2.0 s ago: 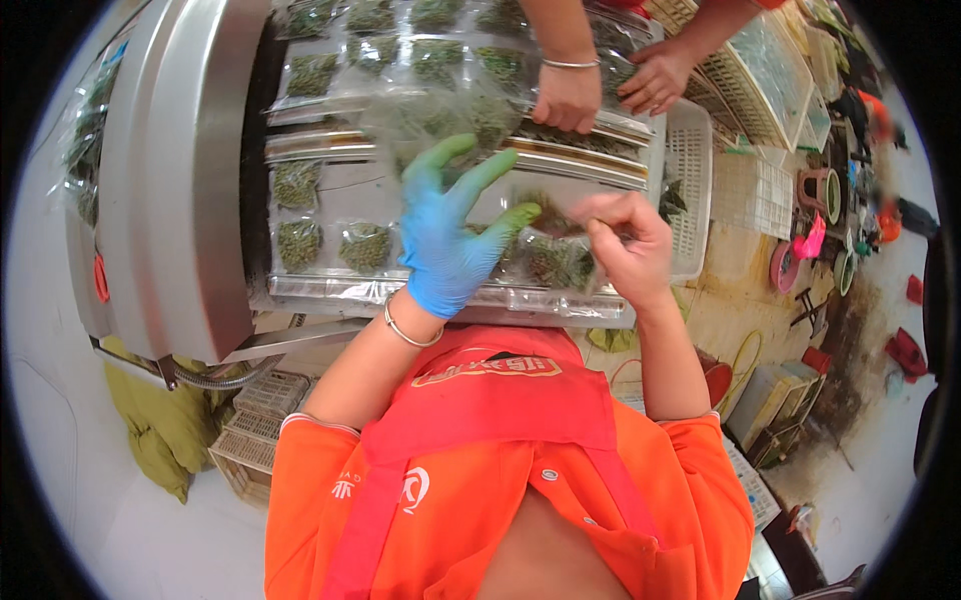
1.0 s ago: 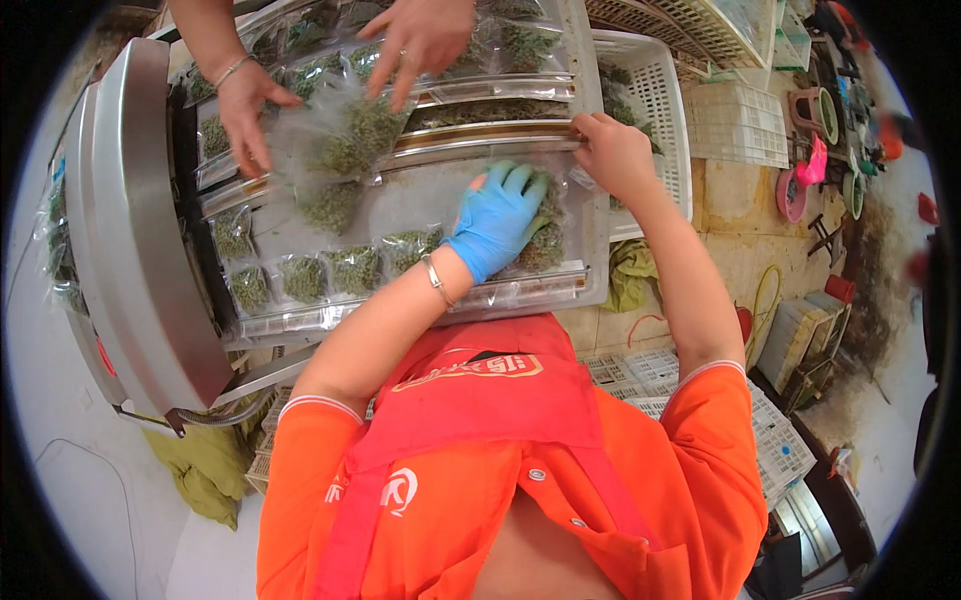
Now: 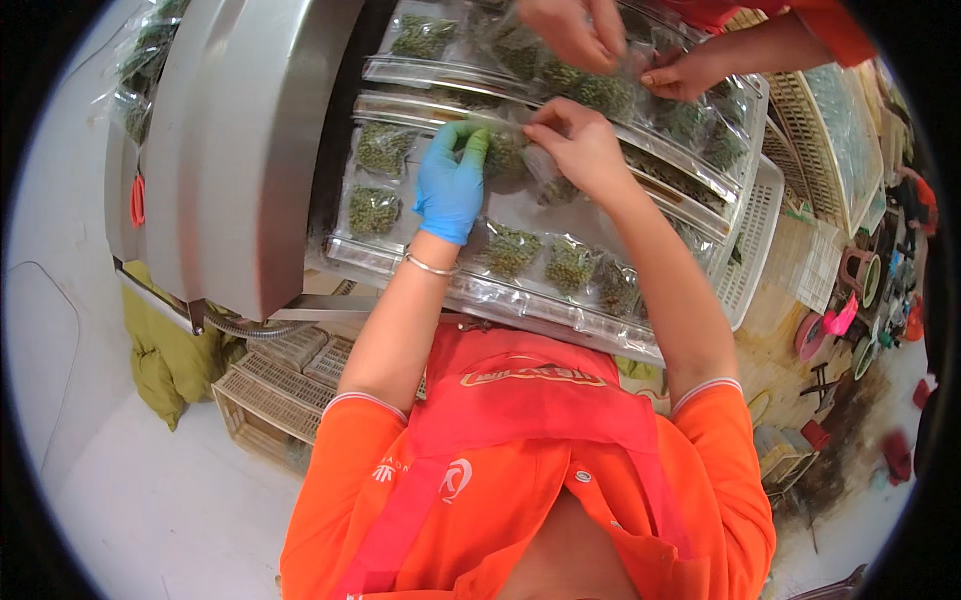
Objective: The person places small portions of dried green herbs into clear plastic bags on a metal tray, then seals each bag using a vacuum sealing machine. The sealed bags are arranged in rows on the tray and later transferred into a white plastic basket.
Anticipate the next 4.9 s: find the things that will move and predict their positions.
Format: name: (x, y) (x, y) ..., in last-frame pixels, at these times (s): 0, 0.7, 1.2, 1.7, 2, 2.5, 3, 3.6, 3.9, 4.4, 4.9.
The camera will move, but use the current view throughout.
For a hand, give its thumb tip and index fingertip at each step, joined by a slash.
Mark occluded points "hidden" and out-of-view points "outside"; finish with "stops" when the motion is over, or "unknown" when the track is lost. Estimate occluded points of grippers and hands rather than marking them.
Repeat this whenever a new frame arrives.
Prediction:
small clear bag of green herbs: (503, 154) (457, 188) (457, 183) (471, 212) (508, 198) (524, 185) (447, 162) stops
bunch of clear herb bags: (571, 72) (571, 72) (571, 72) (571, 72) (571, 72) (571, 72) (571, 72) (594, 51) (660, 12) (197, 113) (578, 221)
stainless steel vacuum sealer lid: (225, 135) (225, 135) (225, 135) (225, 135) (225, 135) (225, 135) (225, 135) (225, 135) (225, 135) (225, 135) (175, 126)
left hand: (482, 135)/(479, 129) (456, 206)/(464, 156) (476, 188)/(476, 138) (437, 159)/(444, 156) (486, 157)/(483, 129) (512, 211)/(525, 166) (496, 201)/(486, 134) (396, 285)/(374, 237) (304, 355)/(271, 332) (163, 295)/(140, 271) (158, 277)/(154, 278)
right hand: (532, 127)/(536, 124) (522, 149)/(534, 135) (503, 130)/(519, 126) (512, 170)/(524, 170) (542, 184)/(556, 173) (580, 169)/(582, 160) (584, 23)/outside (548, 18)/outside outside (111, 143)/(125, 111) (184, 326)/(170, 309)

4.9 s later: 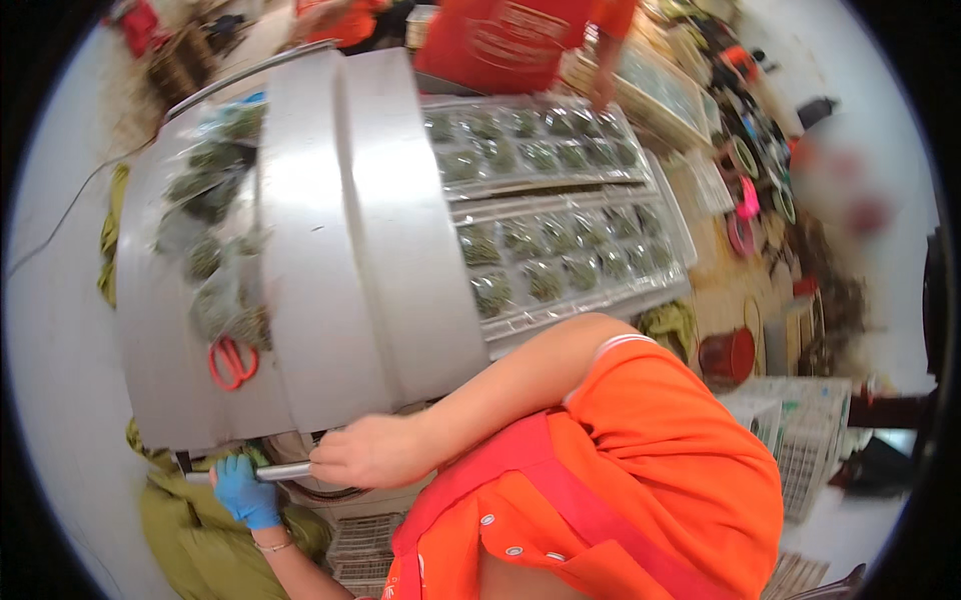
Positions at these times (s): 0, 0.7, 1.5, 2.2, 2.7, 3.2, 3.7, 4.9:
stainless steel vacuum sealer lid: (293, 247) (362, 211) (566, 215) (536, 196) stops
row of vacuum-sealed herb bags: hidden hidden (273, 355) (273, 355) (273, 355) (208, 374) (140, 322) hidden
row of vacuum-sealed herb bags: hidden hidden (263, 296) (263, 296) (263, 296) (263, 296) (258, 301) (236, 367)
left hand: (253, 466)/(250, 467) (238, 456)/(229, 448) (556, 389)/(545, 384) (394, 375)/(375, 355) (308, 396)/(270, 376) (180, 381)/(166, 376) (181, 349)/(156, 326) (230, 388)/(230, 370)
right hand: (354, 476)/(321, 469) (407, 472)/(384, 446) (645, 336)/(655, 342) (516, 411)/(506, 402) (397, 339)/(366, 312) (257, 400)/(234, 368) (220, 342)/(203, 311) (258, 382)/(244, 347)

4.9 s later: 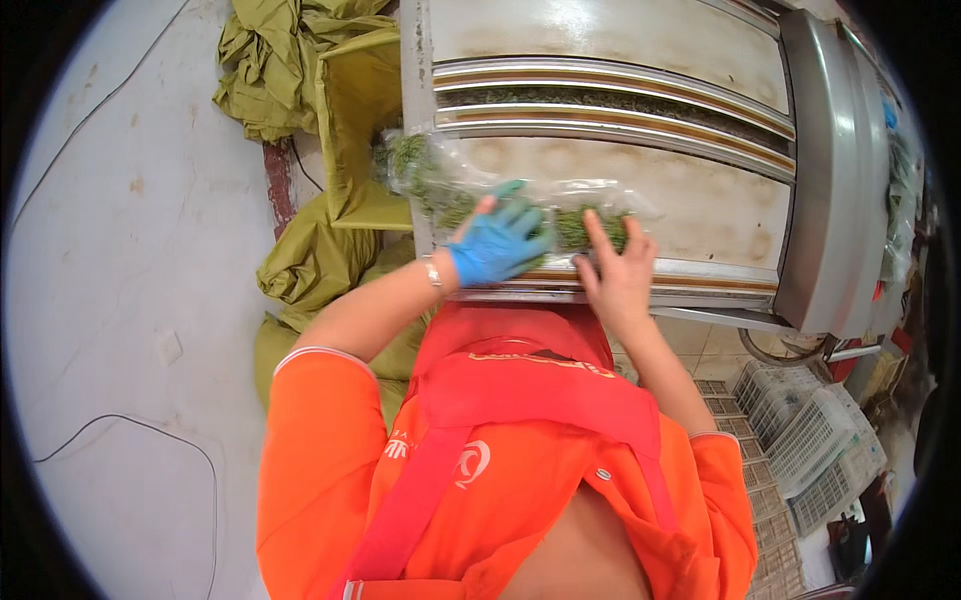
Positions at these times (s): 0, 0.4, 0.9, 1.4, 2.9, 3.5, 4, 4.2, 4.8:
row of vacuum-sealed herb bags: (510, 213) (369, 170) (392, 161) stops
small clear bag of green herbs: hidden hidden hidden hidden hidden hidden (575, 156) (575, 169) (510, 223)
left hand: (538, 254)/(549, 232) (451, 203)/(439, 141) (358, 158)/(361, 115) (482, 146)/(472, 89) (438, 183)/(458, 164) (490, 200)/(511, 193) (522, 203)/(542, 209) (533, 204)/(541, 204) (493, 250)/(486, 226)
right hand: (590, 255)/(595, 211) (474, 235)/(464, 185) (648, 292)/(669, 266) (801, 159)/(803, 149) (521, 203)/(531, 190) (598, 168)/(611, 156) (596, 191)/(599, 176) (604, 223)/(614, 211) (547, 245)/(553, 231)

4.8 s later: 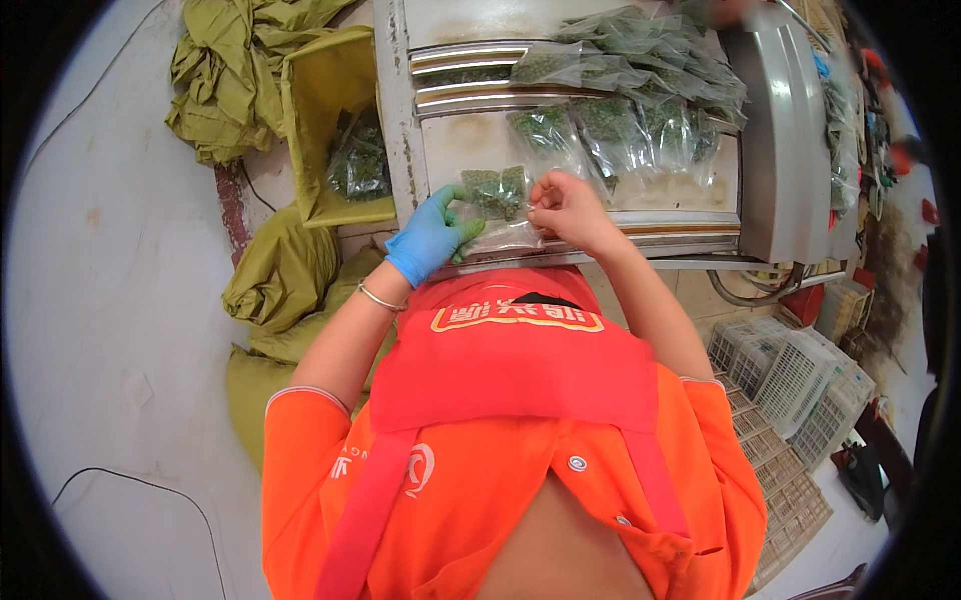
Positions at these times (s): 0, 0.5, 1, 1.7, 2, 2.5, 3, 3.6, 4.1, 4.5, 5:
small clear bag of green herbs: (544, 130) (544, 130) (544, 130) (517, 148) (500, 142) (480, 158) (488, 159) (480, 138) (469, 135) stops
small clear bag of green herbs: (604, 127) (604, 127) (604, 127) (604, 127) (604, 127) (604, 127) (604, 127) (604, 127) (583, 179) (572, 211) (546, 185)
left hand: (482, 220)/(470, 201) (478, 224)/(499, 184) (473, 228)/(497, 192) (510, 160)/(503, 112) (489, 120)/(487, 111) (462, 136)/(431, 117) (490, 178)/(490, 134) (484, 158)/(478, 112) (554, 160)/(567, 177) (571, 193)/(582, 207) (522, 215)/(519, 178)
right hand: (531, 211)/(534, 198) (543, 272)/(541, 265) (522, 245)/(523, 236) (540, 129)/(539, 123) (525, 130)/(525, 110) (498, 123)/(511, 117) (534, 105)/(526, 93) (575, 169)/(580, 135) (604, 184)/(608, 171) (602, 215)/(607, 218) (572, 214)/(578, 200)

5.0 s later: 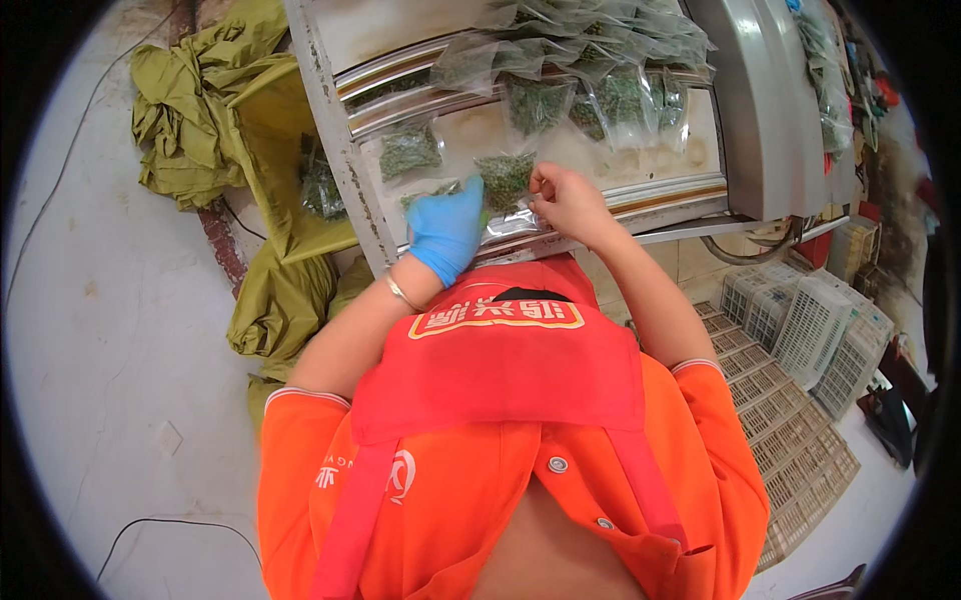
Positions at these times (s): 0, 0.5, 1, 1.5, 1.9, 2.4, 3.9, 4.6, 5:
small clear bag of green herbs: (506, 178) (506, 182) (501, 188) (478, 193) stops
small clear bag of green herbs: (589, 115) (589, 115) (589, 115) (576, 165) (577, 178) (571, 169) (581, 172) stops
small clear bag of green herbs: (670, 102) (670, 102) (670, 102) (670, 102) (670, 102) (670, 102) (686, 138) (637, 171) (619, 161)
left hand: (484, 217)/(473, 180) (485, 205)/(516, 174) (492, 228)/(510, 184) (561, 178)/(557, 168) (547, 193)/(541, 165) (542, 193)/(574, 163) (638, 176)/(639, 176) (626, 205)/(606, 180) (604, 186)/(575, 161)
right hand: (536, 206)/(540, 191) (542, 245)/(538, 221) (564, 217)/(568, 204) (583, 202)/(590, 194) (597, 205)/(608, 190) (589, 196)/(598, 177) (690, 168)/(691, 161) (655, 195)/(662, 178) (640, 180)/(645, 167)

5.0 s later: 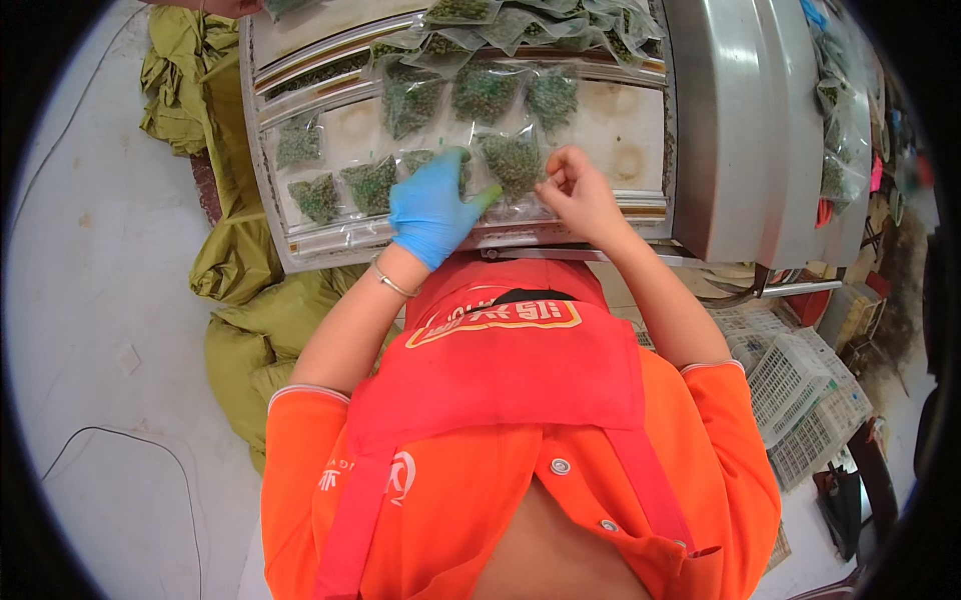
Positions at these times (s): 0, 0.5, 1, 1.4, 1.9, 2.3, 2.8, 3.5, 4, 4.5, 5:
small clear bag of green herbs: (510, 162) (523, 169) (528, 192) (519, 187) (510, 164) stops
small clear bag of green herbs: (551, 97) (551, 97) (551, 97) (551, 97) (551, 97) (551, 97) (551, 97) (551, 97) (594, 158) (583, 149) (586, 147)
left hand: (490, 188)/(462, 158) (501, 168)/(529, 166) (513, 189)/(541, 183) (519, 213)/(529, 206) (494, 198)/(487, 156) (484, 184)/(523, 160) (478, 193)/(523, 162) (482, 227)/(513, 169) (569, 162)/(582, 164) (567, 171)/(576, 164) (574, 172)/(563, 152)
right hand: (540, 186)/(550, 172) (559, 229)/(557, 210) (568, 235)/(552, 219) (562, 218)/(579, 200) (538, 196)/(546, 176) (537, 225)/(534, 201) (541, 218)/(543, 205) (582, 133)/(583, 114) (607, 190)/(626, 172) (607, 167)/(624, 162) (619, 185)/(621, 178)

